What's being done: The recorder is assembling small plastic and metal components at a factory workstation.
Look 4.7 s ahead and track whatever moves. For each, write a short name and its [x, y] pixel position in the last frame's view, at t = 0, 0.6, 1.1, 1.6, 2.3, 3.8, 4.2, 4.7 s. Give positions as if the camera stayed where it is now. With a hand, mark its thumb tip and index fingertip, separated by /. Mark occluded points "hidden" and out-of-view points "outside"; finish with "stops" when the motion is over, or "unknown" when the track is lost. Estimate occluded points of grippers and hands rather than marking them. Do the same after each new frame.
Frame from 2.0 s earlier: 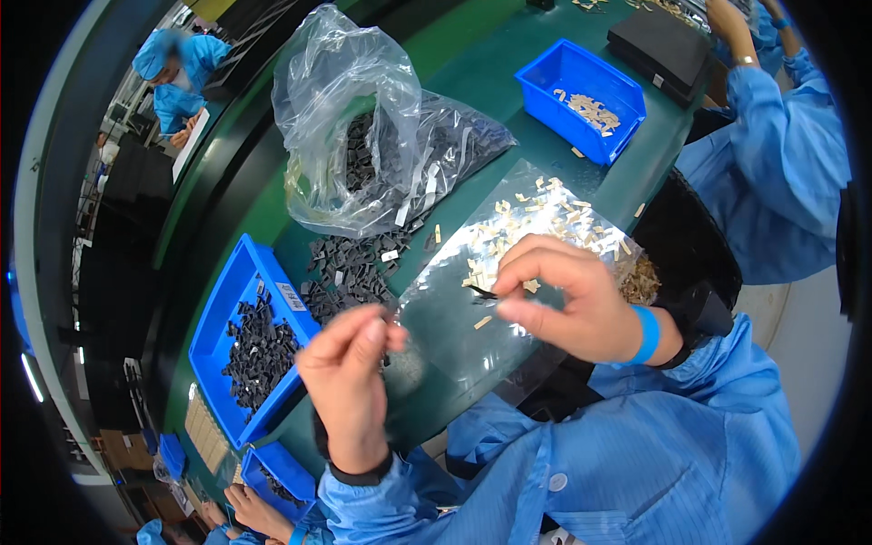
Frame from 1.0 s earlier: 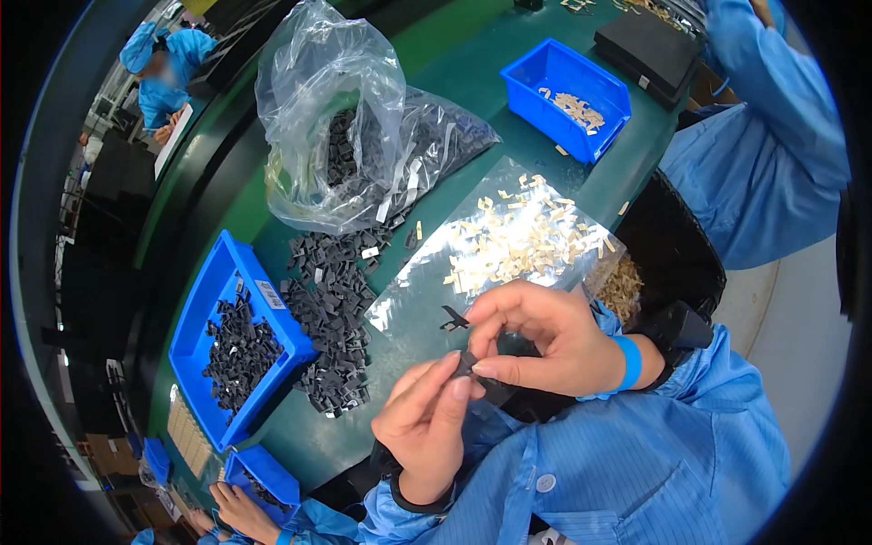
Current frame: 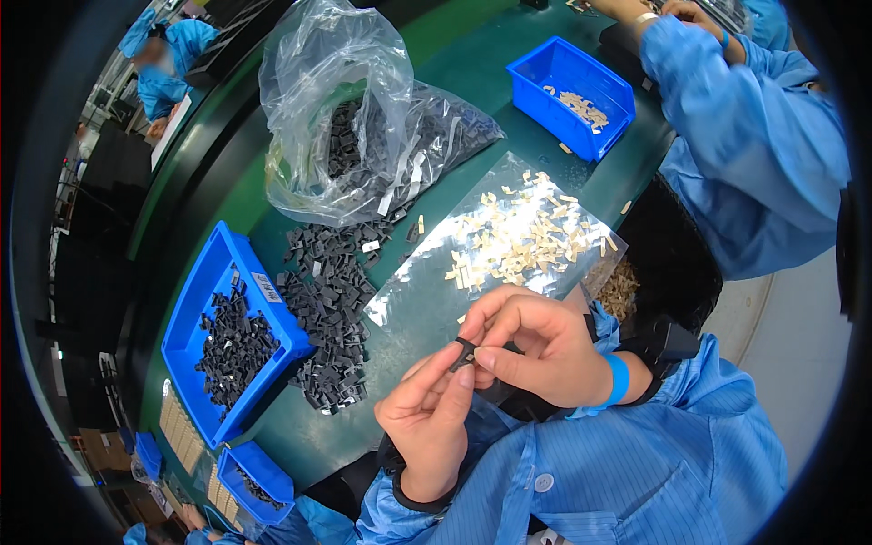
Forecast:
thin black adhesive strip with tan backing: [465, 343] [468, 345] [469, 352] [480, 369] [485, 369] hidden hidden hidden
small black plastic housing: [462, 358] [465, 359] [461, 362] [478, 370] [483, 370] hidden hidden hidden
left hand: [466, 374]/[454, 341] [466, 372]/[454, 343] [463, 377]/[449, 346] [486, 381]/[464, 323] [463, 383]/[471, 360] [452, 277]/[454, 241] [436, 280]/[440, 239] [484, 320]/[476, 282]
right hand: [484, 363]/[484, 356] [482, 362]/[491, 356] [483, 366]/[478, 337] [488, 375]/[502, 368] [488, 384]/[505, 355] [466, 289]/[484, 282] [486, 276]/[494, 276] [497, 285]/[520, 301]

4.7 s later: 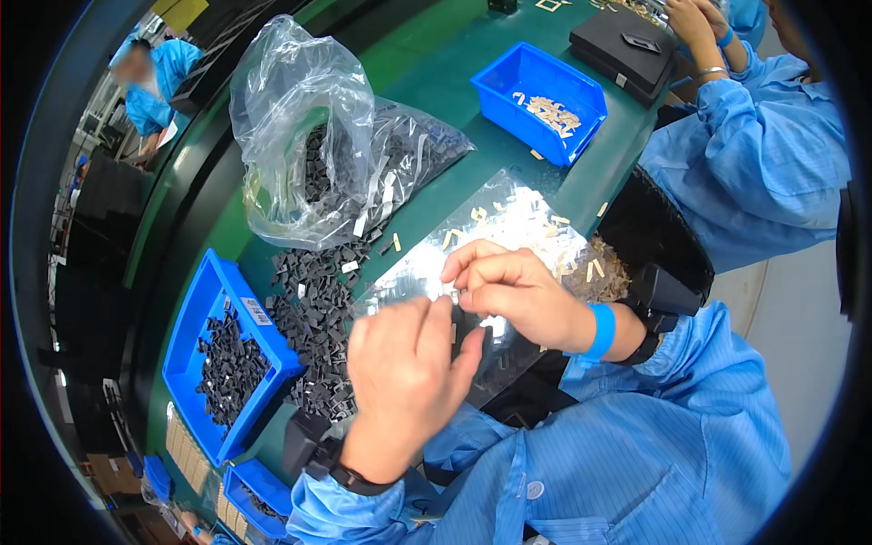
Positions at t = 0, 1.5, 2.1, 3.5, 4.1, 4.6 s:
left hand: [459, 334]/[446, 298] [450, 369]/[466, 361] [451, 375]/[457, 360] [429, 355]/[434, 343] [412, 435]/[419, 428] [425, 431]/[435, 426]
right hand: [467, 300]/[492, 314] [479, 362]/[470, 351] [472, 366]/[469, 357] [495, 275]/[513, 275] [420, 399]/[422, 386] [433, 409]/[435, 403]

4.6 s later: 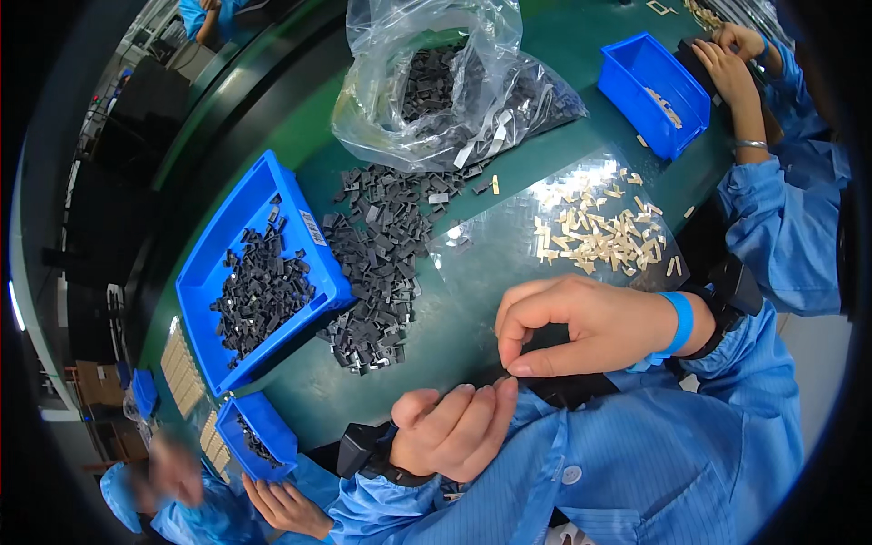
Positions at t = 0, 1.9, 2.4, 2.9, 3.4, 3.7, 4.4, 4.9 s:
left hand: [486, 395]/[508, 391] [508, 361]/[527, 317] [513, 363]/[508, 328] [514, 361]/[506, 327] [512, 362]/[506, 326] [510, 355]/[508, 326] [518, 356]/[516, 323] [517, 353]/[516, 323]
right hand: [520, 371]/[520, 365] [546, 364]/[547, 318] [545, 347]/[544, 340] [540, 341]/[544, 338] [536, 342]/[544, 341] [536, 350]/[542, 341] [543, 343]/[547, 337] [541, 343]/[550, 336]

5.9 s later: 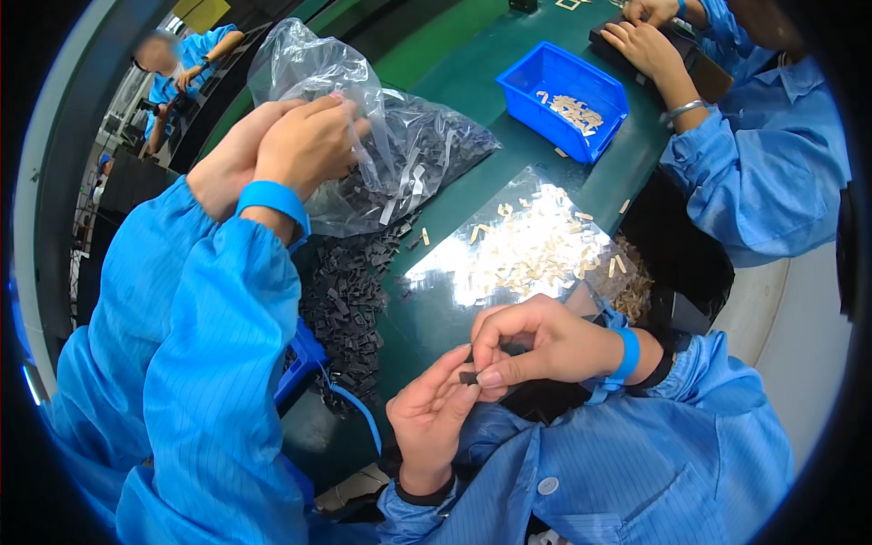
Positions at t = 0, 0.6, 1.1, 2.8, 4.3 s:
thin black adhesive strip with tan backing: [469, 376] [486, 379] [502, 382] hidden hidden
small black plastic housing: [467, 377] [485, 381] [502, 384] hidden hidden
left hand: [475, 389]/[456, 340] [471, 378]/[468, 345] [466, 387]/[492, 365] [494, 356]/[503, 330] [200, 372]/[190, 359]
right hand: [487, 383]/[482, 370] [486, 369]/[488, 376] [516, 393]/[527, 343] [367, 48]/[370, 46] [652, 383]/[650, 377]

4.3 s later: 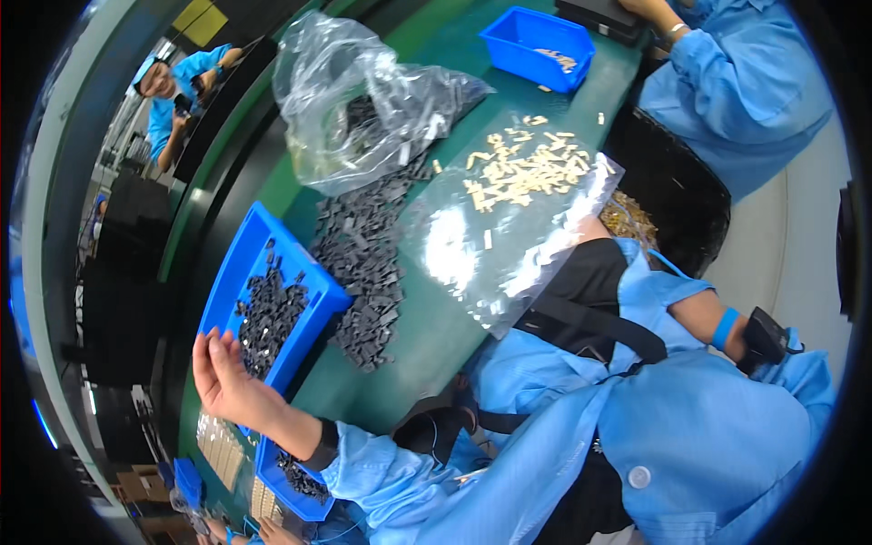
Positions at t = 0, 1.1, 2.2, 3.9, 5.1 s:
left hand: [208, 343]/[199, 333] [397, 336]/[381, 314] [453, 237]/[423, 186] [500, 270]/[503, 255] [477, 270]/[485, 261]
right hand: [673, 310]/[668, 306] [565, 268]/[560, 254] [465, 213]/[449, 199] [491, 254]/[490, 254] [496, 260]/[494, 257]

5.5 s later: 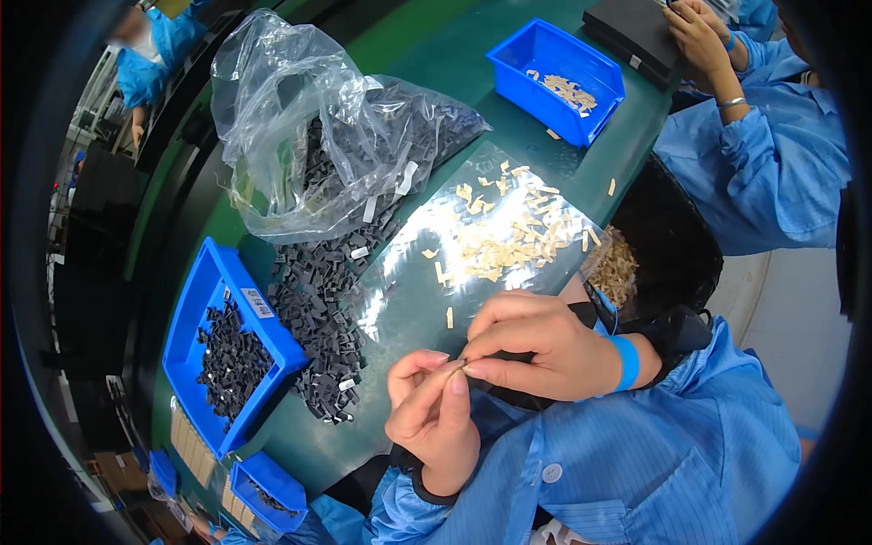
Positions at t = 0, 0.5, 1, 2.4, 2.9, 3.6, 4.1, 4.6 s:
thin black adhesive strip with tan backing: [461, 365] [469, 359] hidden hidden [458, 340] [448, 370] [463, 352] [463, 357]
small black plastic housing: hidden hidden hidden hidden hidden [471, 395] [462, 369] [460, 370]
left hand: [461, 374]/[456, 359] [458, 374]/[467, 362] [455, 397]/[460, 387] [329, 375]/[321, 364] [317, 387]/[313, 376] [460, 411]/[444, 348] [456, 390]/[440, 362] [461, 391]/[446, 361]
right hand: [474, 378]/[475, 370] [476, 375]/[477, 367] [494, 333]/[495, 327] [499, 296]/[509, 290] [481, 290]/[492, 288] [493, 298]/[502, 295] [482, 333]/[492, 330] [469, 348]/[477, 342]

